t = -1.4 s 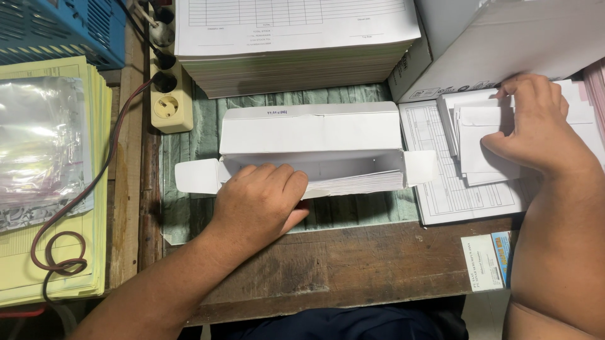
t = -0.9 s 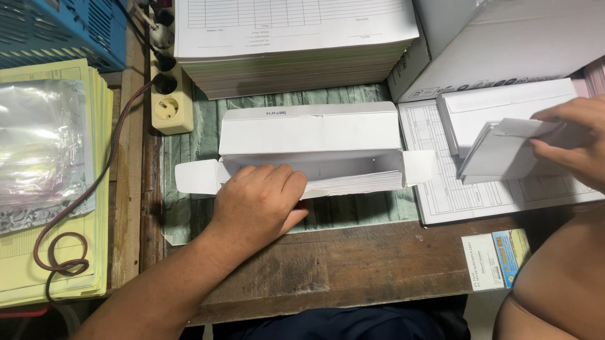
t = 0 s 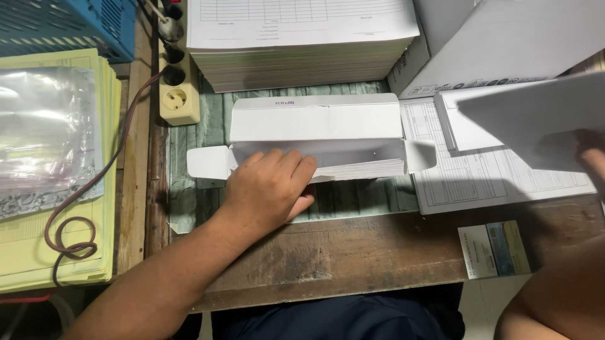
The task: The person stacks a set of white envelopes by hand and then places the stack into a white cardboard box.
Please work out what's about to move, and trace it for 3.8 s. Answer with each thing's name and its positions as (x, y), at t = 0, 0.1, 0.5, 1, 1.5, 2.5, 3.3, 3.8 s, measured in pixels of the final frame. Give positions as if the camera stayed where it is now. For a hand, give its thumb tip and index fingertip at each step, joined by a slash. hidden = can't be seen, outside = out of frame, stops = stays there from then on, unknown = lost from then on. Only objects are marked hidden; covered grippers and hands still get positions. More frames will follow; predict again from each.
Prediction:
stack of white envelopes: (448, 118) (435, 113) (370, 87) (304, 139) (297, 134) (307, 150) (304, 147) (311, 151)
left hand: (310, 194)/(302, 170) (310, 189)/(303, 166) (296, 173)/(295, 180) (302, 172)/(300, 173) (305, 170)/(301, 178) (294, 165)/(307, 177) (302, 162)/(314, 172) (303, 160)/(312, 169)

